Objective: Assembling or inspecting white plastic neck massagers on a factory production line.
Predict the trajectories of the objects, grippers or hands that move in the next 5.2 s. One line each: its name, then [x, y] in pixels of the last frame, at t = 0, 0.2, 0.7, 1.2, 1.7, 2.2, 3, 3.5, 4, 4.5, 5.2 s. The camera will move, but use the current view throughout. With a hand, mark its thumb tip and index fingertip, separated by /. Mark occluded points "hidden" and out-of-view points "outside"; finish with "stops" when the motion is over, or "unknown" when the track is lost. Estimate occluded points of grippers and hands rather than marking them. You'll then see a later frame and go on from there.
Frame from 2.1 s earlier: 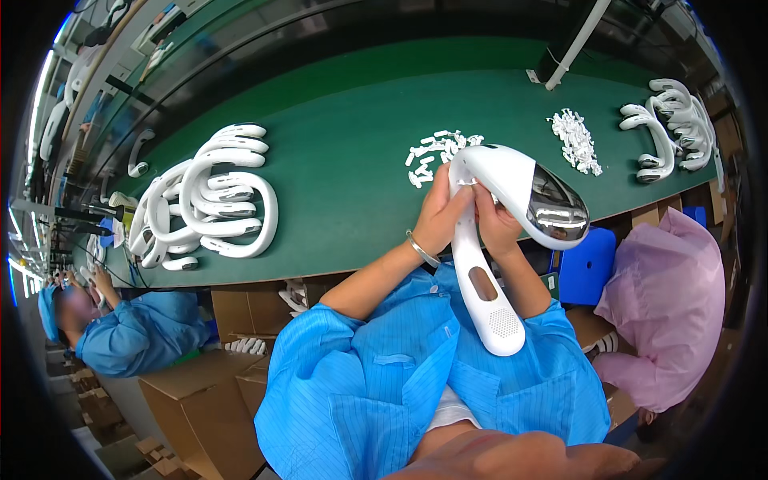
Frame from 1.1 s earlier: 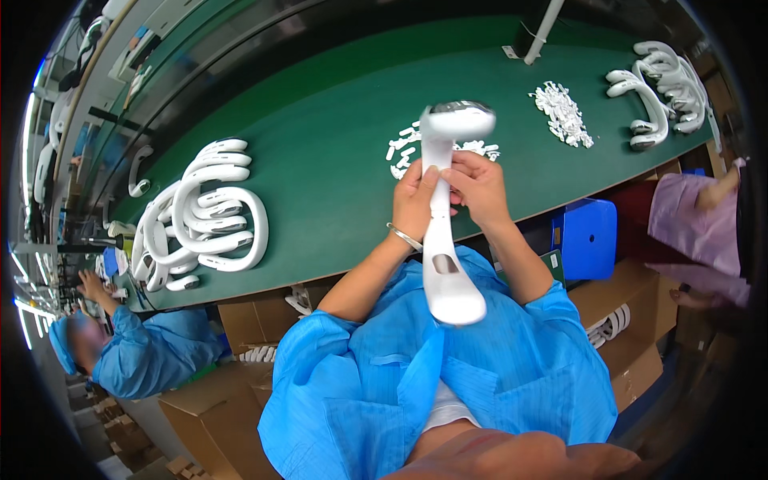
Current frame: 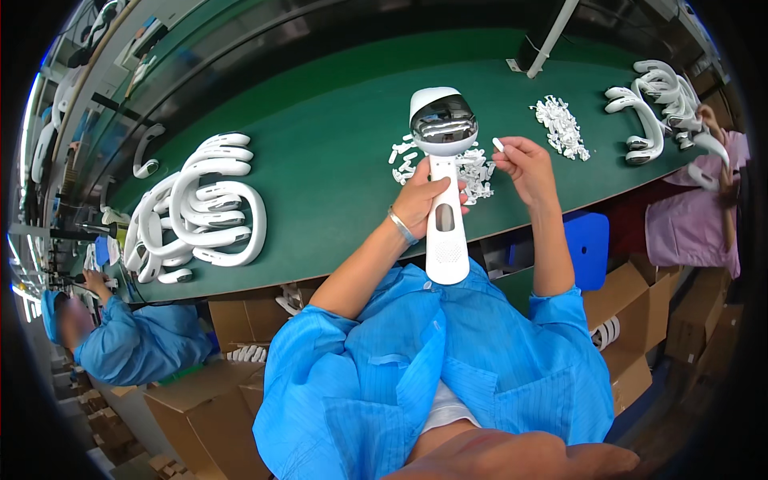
white U-shaped neck massager: [443, 158] [440, 129] [451, 121] [444, 128] [445, 125] [462, 122] [469, 129] [462, 134] [458, 146] [456, 106] [651, 108]
white U-shaped neck massager: [140, 146] [140, 146] [140, 146] [140, 146] [140, 146] [140, 146] [140, 146] [140, 146] [140, 146] [140, 146] [208, 88]
small white plastic cap: [498, 144] [479, 158] [461, 177] hidden hidden hidden hidden hidden hidden hidden hidden
left hand: [447, 181]/[442, 156] [454, 179]/[447, 151] [451, 182]/[446, 155] [448, 176]/[450, 157] [450, 175]/[456, 168] [447, 177]/[452, 160] [452, 186]/[456, 163] [457, 188]/[457, 167] [455, 186]/[462, 177] [465, 149]/[470, 146] [213, 101]/[204, 102]
right hand: [509, 145]/[501, 140] [487, 162]/[483, 155] [462, 185]/[452, 175] [458, 175]/[459, 166] [465, 178]/[464, 161] [456, 179]/[451, 162] [464, 185]/[453, 170] [465, 182]/[464, 178] [472, 193]/[469, 182] [483, 193]/[473, 173] [644, 133]/[641, 145]

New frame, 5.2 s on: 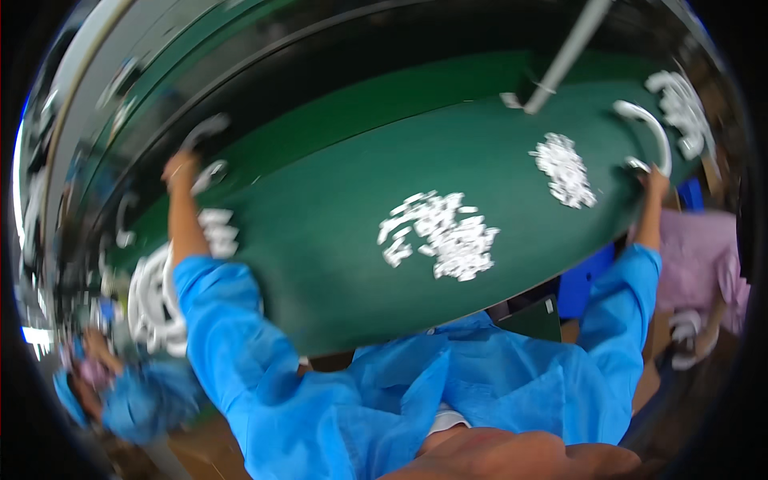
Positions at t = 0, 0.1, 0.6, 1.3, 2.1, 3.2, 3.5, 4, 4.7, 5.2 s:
white U-shaped neck massager: [661, 137] [658, 155] stops
white U-shaped neck massager: [188, 144] [188, 139] [211, 128] [438, 456] [440, 421] [424, 379] [430, 373] [424, 369] [441, 379] [432, 284]
small white plastic cap: hidden hidden hidden [498, 202] [456, 220] [447, 228] [449, 232] hidden hidden hidden
left hand: [197, 153]/[188, 152] [192, 153]/[182, 154] [209, 148]/[203, 146] [431, 202]/[436, 187] [454, 240]/[452, 213] [448, 240]/[448, 219] [451, 245]/[452, 223] [442, 242]/[452, 229] [452, 233]/[464, 234] [435, 243]/[436, 223]
right hand: [653, 161]/[649, 172] [658, 175]/[654, 186] [572, 157]/[567, 151] [508, 209]/[507, 200] [468, 228]/[472, 217] [466, 242]/[466, 231] [464, 238]/[464, 225] [465, 237]/[466, 213] [471, 198]/[464, 185] [480, 205]/[478, 199]

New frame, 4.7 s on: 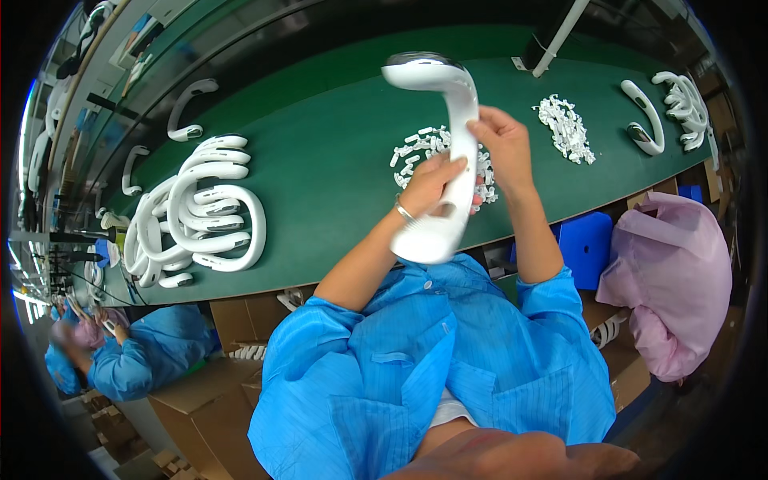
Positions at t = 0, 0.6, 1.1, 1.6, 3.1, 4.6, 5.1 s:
white U-shaped neck massager: [462, 114] [440, 108] [450, 106] [454, 107] [478, 110] [499, 107] [649, 109]
left hand: [455, 155]/[467, 160] [439, 169]/[440, 154] [454, 164]/[450, 147] [457, 163]/[457, 146] [446, 148]/[460, 145] [468, 143]/[476, 151] [412, 49]/[394, 37]
right hand: [472, 123]/[466, 113] [481, 144]/[479, 139] [480, 159]/[474, 145] [469, 161]/[469, 153] [475, 159]/[467, 149] [486, 156]/[480, 151] [640, 140]/[642, 141]

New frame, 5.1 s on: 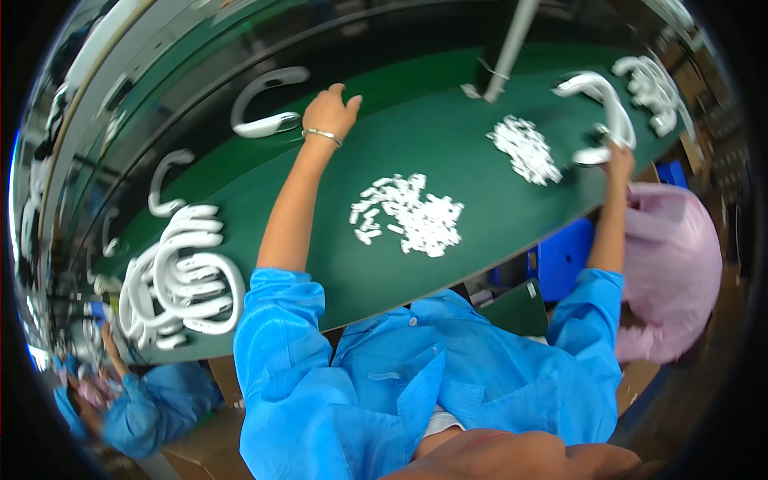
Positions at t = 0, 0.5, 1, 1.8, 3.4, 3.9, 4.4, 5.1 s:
white U-shaped neck massager: [614, 108] [636, 132] [624, 117] stops
white U-shaped neck massager: [240, 102] [270, 81] [317, 75] [353, 216] [374, 215] [375, 203] [376, 227] [368, 180]
small white plastic cap: hidden hidden hidden [537, 117] [416, 194] [407, 192] [411, 207] hidden
left hand: [360, 99]/[342, 88] [262, 99]/[245, 90] [324, 99]/[326, 97] [380, 157]/[392, 167] [420, 204]/[413, 181] [415, 200]/[405, 179] [418, 212]/[415, 189] [380, 177]/[391, 171]
right hand: [610, 141]/[613, 142] [634, 138]/[639, 147] [532, 129]/[532, 126] [533, 120]/[531, 111] [431, 200]/[426, 184] [429, 212]/[423, 194] [420, 209]/[420, 200] [438, 173]/[434, 161]

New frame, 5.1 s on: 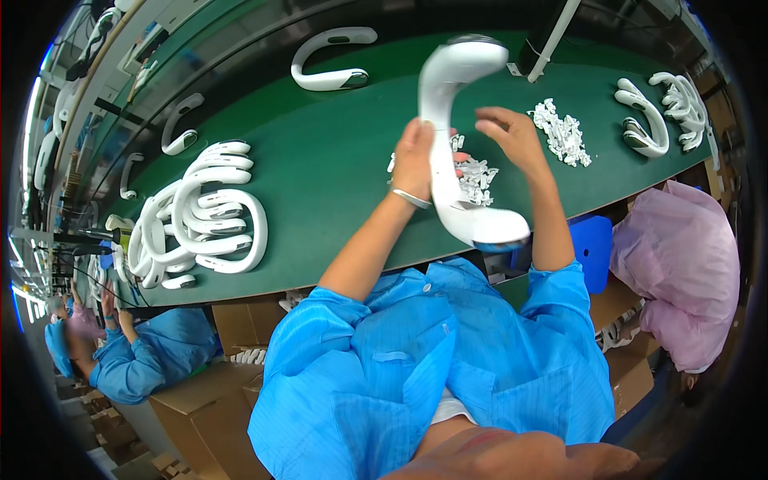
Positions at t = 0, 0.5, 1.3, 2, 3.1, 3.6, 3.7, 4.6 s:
white U-shaped neck massager: [434, 102] [421, 130] [452, 112] [473, 120] [505, 178] [551, 76] [617, 99] [645, 119]
white U-shaped neck massager: [299, 58] [299, 58] [299, 58] [299, 58] [299, 58] [299, 58] [299, 58] [339, 38]
left hand: [425, 125]/[435, 123] [426, 142]/[426, 130] [451, 154]/[463, 145] [459, 164]/[460, 140] [489, 200]/[493, 165] [516, 104]/[511, 81] [498, 72]/[487, 49] [351, 46]/[342, 51]
right hand: [479, 133]/[475, 122] [491, 162]/[488, 159] [465, 168]/[463, 163] [482, 178]/[472, 164] [497, 196]/[493, 162] [563, 162]/[546, 148] [616, 148]/[609, 141] [633, 119]/[641, 116]

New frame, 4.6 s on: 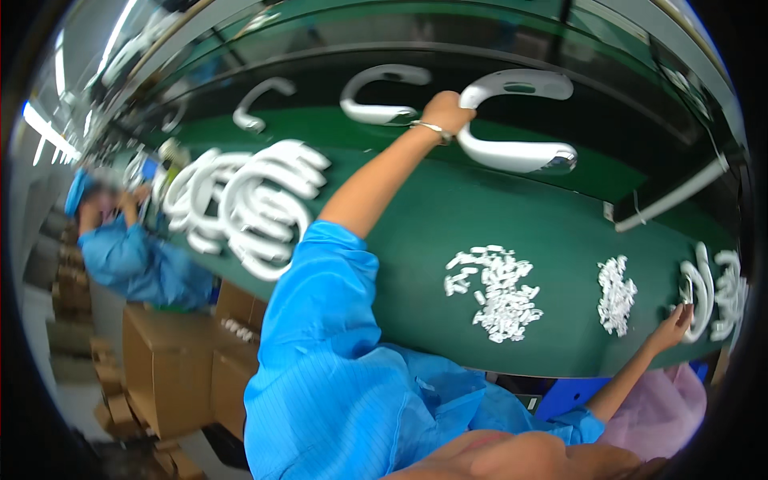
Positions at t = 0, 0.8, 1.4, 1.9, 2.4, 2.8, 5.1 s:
white U-shaped neck massager: [466, 118] [291, 195] stops
white U-shaped neck massager: [349, 94] [375, 100] [335, 212] stops
white U-shaped neck massager: [246, 102] [246, 102] [267, 100] [276, 95] [333, 61] [450, 161] [530, 252]
left hand: [471, 115]/[459, 113] [295, 204]/[287, 181] [265, 107]/[257, 105] [272, 112]/[268, 116] [342, 90]/[342, 78] [442, 175]/[455, 182] [499, 288]/[508, 276]
right hand: [682, 303]/[690, 301] [421, 127]/[415, 106] [418, 283]/[406, 256] [448, 283]/[439, 272] [513, 261]/[514, 259] [533, 247]/[531, 246] [497, 303]/[517, 280]

